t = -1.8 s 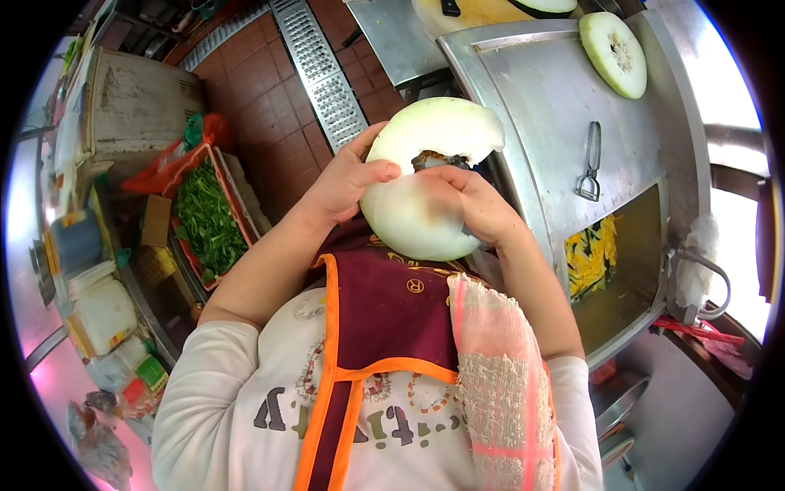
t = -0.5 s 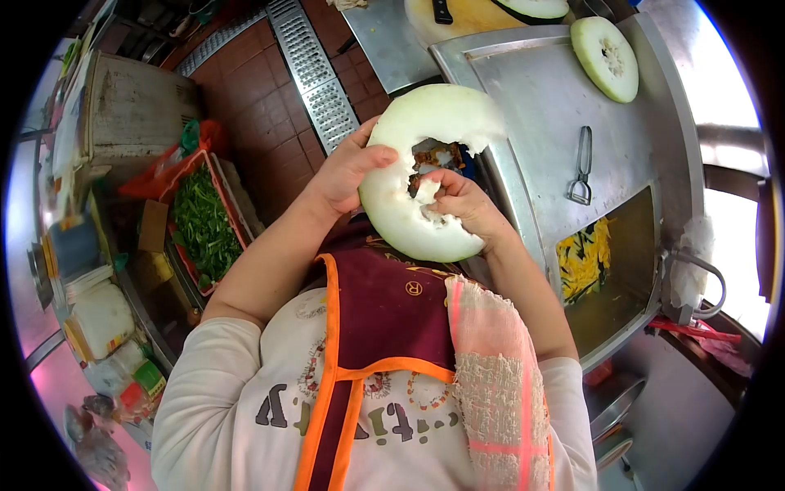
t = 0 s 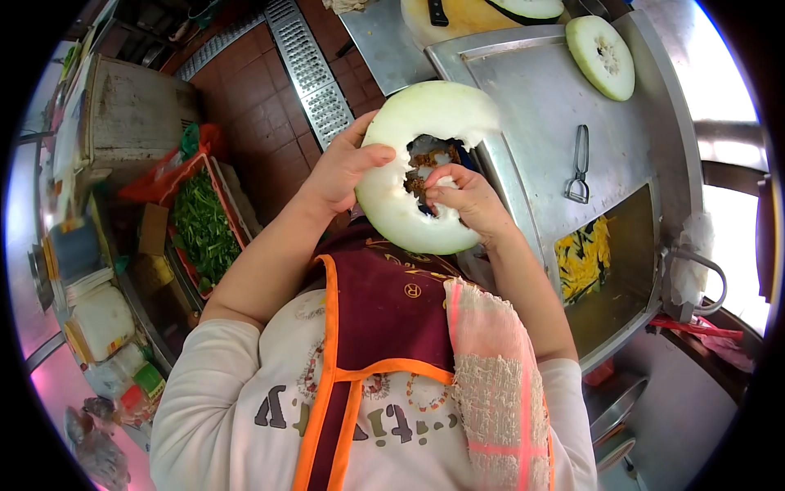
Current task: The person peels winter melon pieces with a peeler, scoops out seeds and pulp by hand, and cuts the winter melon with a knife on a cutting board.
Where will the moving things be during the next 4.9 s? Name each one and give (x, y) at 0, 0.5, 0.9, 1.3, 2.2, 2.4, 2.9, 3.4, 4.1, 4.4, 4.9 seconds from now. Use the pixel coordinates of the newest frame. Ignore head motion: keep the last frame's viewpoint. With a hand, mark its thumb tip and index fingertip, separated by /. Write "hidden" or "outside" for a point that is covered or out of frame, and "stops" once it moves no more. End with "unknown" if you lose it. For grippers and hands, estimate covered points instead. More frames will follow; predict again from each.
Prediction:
C-shaped winter melon slice: (407, 162) (386, 148) (390, 158) (383, 155) (426, 192) (422, 190) (520, 241) (582, 208) (586, 174) (607, 192) (623, 242)
metal Y-shaped peeler: (580, 168) (580, 168) (580, 168) (580, 168) (580, 168) (580, 168) (580, 168) (580, 168) (583, 159) (638, 226) (664, 266)
left hand: (392, 152)/(397, 116) (367, 151)/(366, 107) (375, 169)/(374, 116) (361, 164)/(362, 120) (401, 229)/(405, 170) (401, 219)/(431, 170) (502, 232)/(543, 233) (590, 246)/(586, 217) (579, 218)/(584, 185) (603, 230)/(607, 198) (614, 277)/(625, 248)
right hand: (429, 195)/(427, 184) (451, 174)/(462, 159) (416, 205)/(417, 201) (431, 194)/(426, 196) (438, 192)/(428, 179) (448, 191)/(444, 177) (516, 274)/(508, 216) (551, 264)/(568, 226) (583, 166)/(593, 166) (643, 223)/(642, 215) (670, 255)/(669, 250)

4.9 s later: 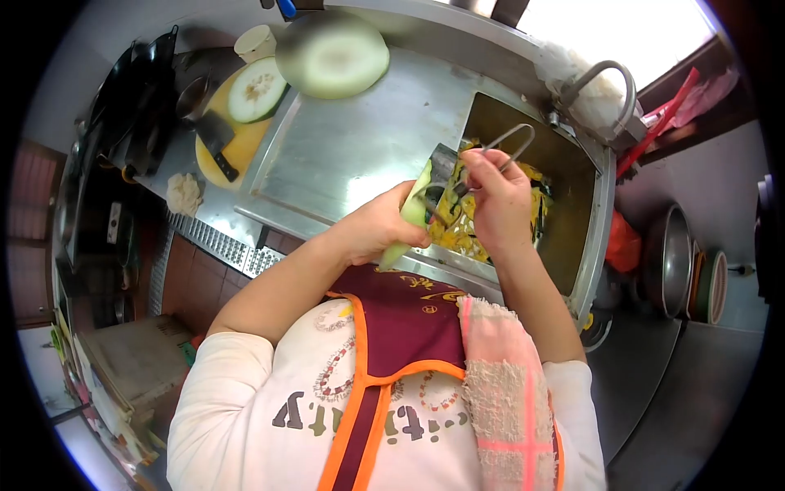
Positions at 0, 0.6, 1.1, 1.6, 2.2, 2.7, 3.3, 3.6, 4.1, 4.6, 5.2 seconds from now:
C-shaped winter melon slice: (418, 205) (443, 238) (450, 223) (447, 203) (447, 208) (449, 229) (464, 222) (442, 244) (463, 221) (471, 244) (466, 243)
metal Y-shaped peeler: (483, 169) (519, 169) (481, 188) (536, 198) (510, 175) (498, 180) (527, 171) (486, 178) (522, 197) (531, 187) (538, 178)
left hand: (428, 243)/(440, 199) (436, 287)/(451, 230) (460, 262)/(465, 198) (445, 256)/(455, 199) (450, 257)/(459, 203) (453, 275)/(460, 215) (438, 283)/(468, 214) (461, 262)/(462, 244) (438, 293)/(462, 249) (434, 301)/(462, 260) (427, 309)/(459, 268)
right hand: (472, 156)/(471, 151) (519, 151)/(532, 150) (473, 171)/(493, 159) (534, 168)/(526, 168) (526, 149)/(495, 138) (486, 161)/(505, 150) (535, 148)/(535, 147) (481, 157)/(492, 146) (520, 180)/(520, 181) (522, 177)/(526, 175) (534, 161)/(548, 160)

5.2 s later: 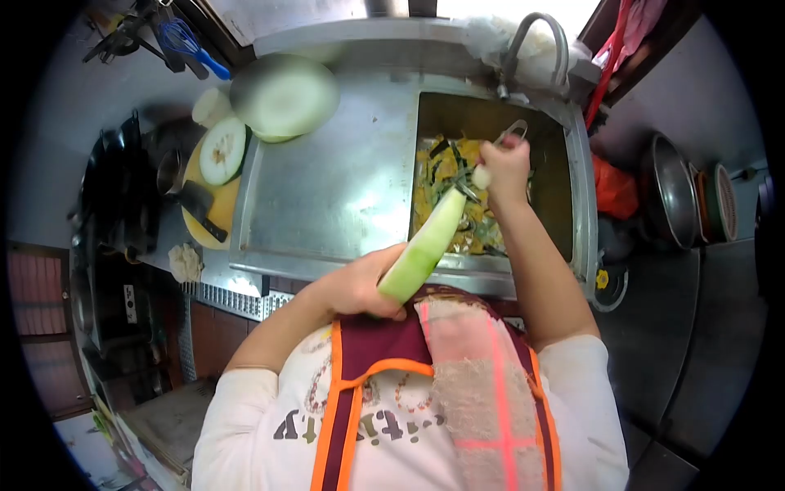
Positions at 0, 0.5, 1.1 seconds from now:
metal Y-shaped peeler: (493, 157) (482, 158) (458, 171)
left hand: (401, 318)/(426, 271) (403, 306)/(423, 263) (401, 303)/(418, 256)
right hand: (483, 142)/(499, 136) (474, 138)/(486, 136) (458, 133)/(457, 140)

